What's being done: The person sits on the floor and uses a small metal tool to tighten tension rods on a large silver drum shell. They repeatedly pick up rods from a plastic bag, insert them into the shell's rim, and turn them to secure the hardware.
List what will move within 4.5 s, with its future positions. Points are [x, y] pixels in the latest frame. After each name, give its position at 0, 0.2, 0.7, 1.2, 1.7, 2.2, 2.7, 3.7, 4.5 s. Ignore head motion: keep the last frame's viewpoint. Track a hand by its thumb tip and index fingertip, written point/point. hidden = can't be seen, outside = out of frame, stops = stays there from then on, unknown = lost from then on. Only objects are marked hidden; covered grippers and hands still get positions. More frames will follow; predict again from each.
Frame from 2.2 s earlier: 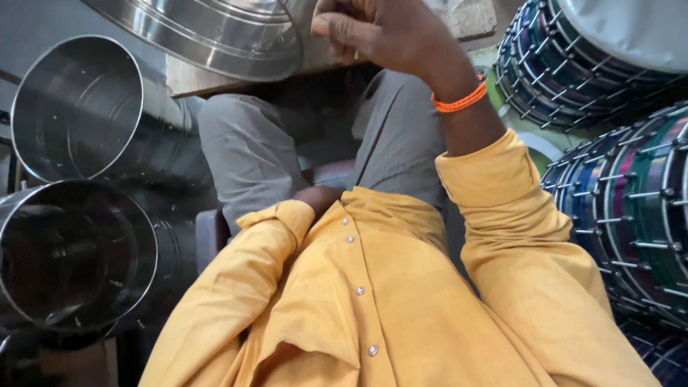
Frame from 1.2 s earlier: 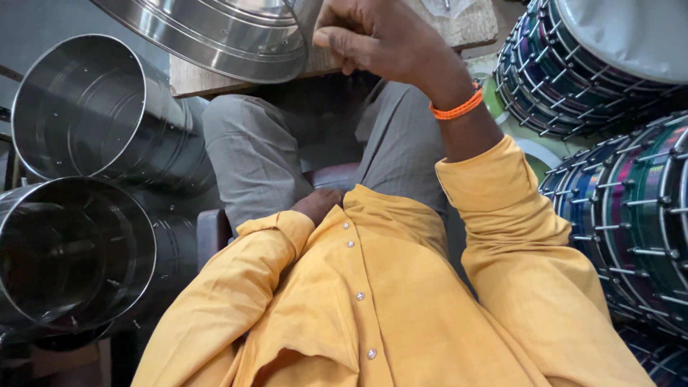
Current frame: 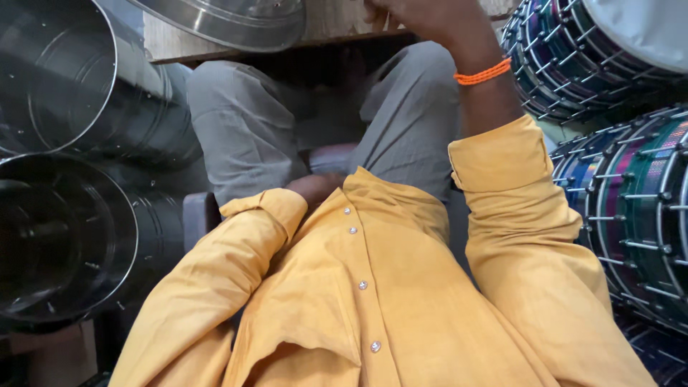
large silver drum shell: [226, 16] [226, 16] [226, 16] [226, 16] outside outside outside outside outside
left hand: [351, 187]/[354, 181] [351, 184]/[356, 178] [322, 97]/[317, 87] outside outside [326, 43]/outside [350, 13]/[339, 21] [331, 39]/[304, 39] outside
right hand: outside/[371, 10] outside outside outside outside outside outside outside outside

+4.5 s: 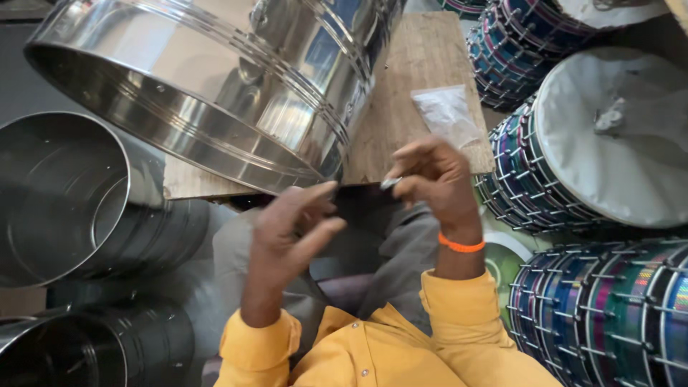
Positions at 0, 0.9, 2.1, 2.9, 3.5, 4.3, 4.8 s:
large silver drum shell: [220, 75] [220, 75] [220, 75] [220, 75] [220, 75] [231, 100] [235, 94]
small metal lug bolt: [390, 183] [334, 200] [333, 211] [335, 210] [360, 92] [355, 109] [356, 113]
left hand: [333, 223]/[328, 190] [322, 207]/[315, 202] [314, 219]/[312, 209] [328, 214]/[331, 213] [254, 138]/[250, 127] [359, 131]/[362, 118] [364, 133]/[365, 117]
right hand: [399, 182]/[401, 155] [349, 207]/[344, 188] [341, 221]/[335, 206] [348, 213]/[341, 204] [375, 99]/[373, 86] [362, 115]/[363, 100] [364, 118]/[364, 103]

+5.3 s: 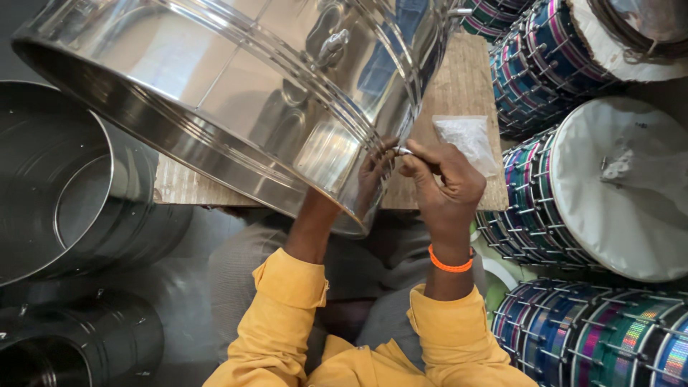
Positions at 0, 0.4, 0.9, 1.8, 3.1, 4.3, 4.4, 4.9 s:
left hand: [387, 163]/[389, 145] [384, 164]/[391, 145] [370, 161]/[379, 139] [390, 163]/[394, 147] [383, 168]/[387, 148] [381, 170]/[391, 145] [380, 169]/[388, 146] [359, 171]/[357, 149]

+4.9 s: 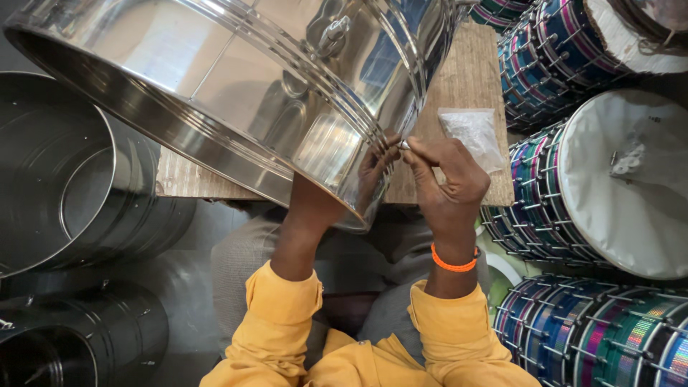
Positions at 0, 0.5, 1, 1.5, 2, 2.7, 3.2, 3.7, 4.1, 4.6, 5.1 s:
large silver drum shell: [242, 86] [247, 87] [247, 86] [237, 92] [216, 115] [276, 110] [295, 107] [281, 109] [254, 86] [289, 89] [247, 76]
small metal lug bolt: [404, 145] [404, 146] [405, 143] [405, 155] [386, 173] [279, 30] stops
left hand: [361, 166]/[360, 144] [398, 148]/[409, 137] [401, 146]/[405, 130] [390, 162]/[399, 136] [387, 157]/[393, 142] [347, 186]/[354, 177] [359, 210]/[348, 201] [322, 194]/[316, 167] [298, 165]/[279, 149] [360, 202]/[351, 179] [341, 220]/[321, 211]
right hand: [407, 152]/[415, 141] [412, 149]/[413, 138] [412, 144]/[419, 149] [415, 160]/[428, 146] [395, 168]/[402, 157] [525, 165]/[511, 158] [544, 165]/[538, 161] [453, 155]/[451, 150] [451, 152]/[449, 152] [450, 146]/[450, 147] [459, 147]/[462, 146]

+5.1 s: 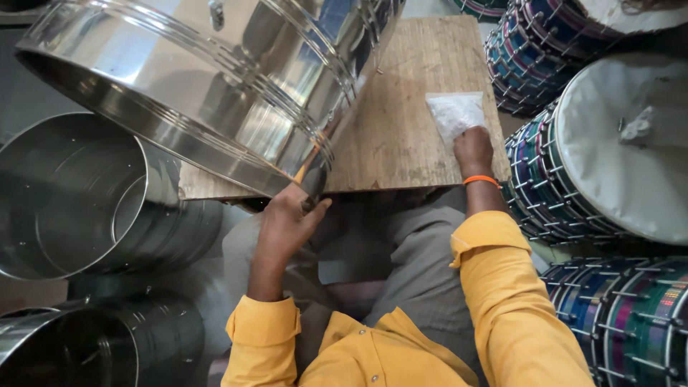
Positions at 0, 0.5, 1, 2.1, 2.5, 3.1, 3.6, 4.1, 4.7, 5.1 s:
large silver drum shell: [215, 75] [215, 97] stops
small metal lug bolt: hidden [486, 140] [399, 165] [379, 192] [375, 196] [376, 192] [373, 197] [394, 162] [364, 113] [348, 113]
left hand: [328, 203]/[311, 198] [307, 229]/[303, 214] [380, 208]/[391, 195] [367, 198]/[368, 201] [362, 197]/[362, 199] [367, 201]/[364, 199] [366, 202]/[365, 200] [347, 246]/[356, 244] [282, 116]/[255, 94] [311, 132]/[320, 119]
right hand: [459, 132]/[463, 132] [481, 143]/[485, 145] [395, 175]/[397, 169] [382, 197]/[379, 194] [381, 199]/[374, 190] [380, 195]/[376, 190] [381, 195]/[376, 193] [400, 165]/[398, 157] [374, 116]/[380, 103] [362, 118]/[366, 105]

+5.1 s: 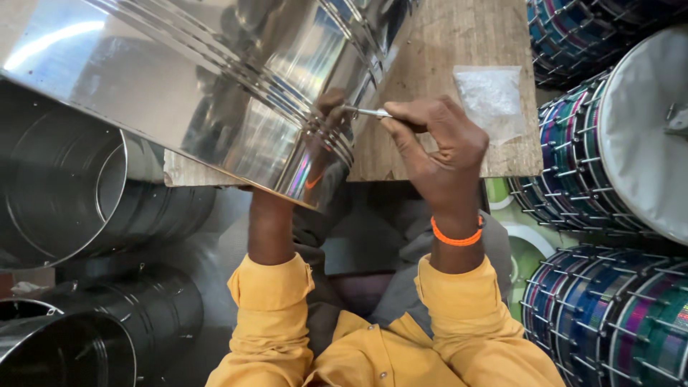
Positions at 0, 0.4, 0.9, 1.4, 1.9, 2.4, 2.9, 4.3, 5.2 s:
large silver drum shell: [210, 77] [206, 82] [202, 66] [201, 66] [197, 69] [192, 72] [189, 73] [181, 78] [185, 80]
small metal lug bolt: [371, 112] [355, 118] [365, 117] [355, 119] [359, 120] [358, 122] [354, 120] stops
left hand: [319, 119]/[330, 103] [338, 122]/[342, 110] [348, 127]/[353, 111] [322, 136]/[340, 110] [334, 134]/[340, 114] [340, 134]/[342, 112] [332, 134]/[337, 109] [331, 143]/[330, 117] [331, 140]/[337, 115]
right hand: [388, 118]/[394, 104] [368, 124]/[373, 112] [373, 124]/[377, 108] [365, 124]/[379, 129] [360, 123]/[371, 116] [358, 131]/[370, 115] [359, 126]/[363, 111] [356, 126]/[360, 115] [356, 128]/[358, 116]

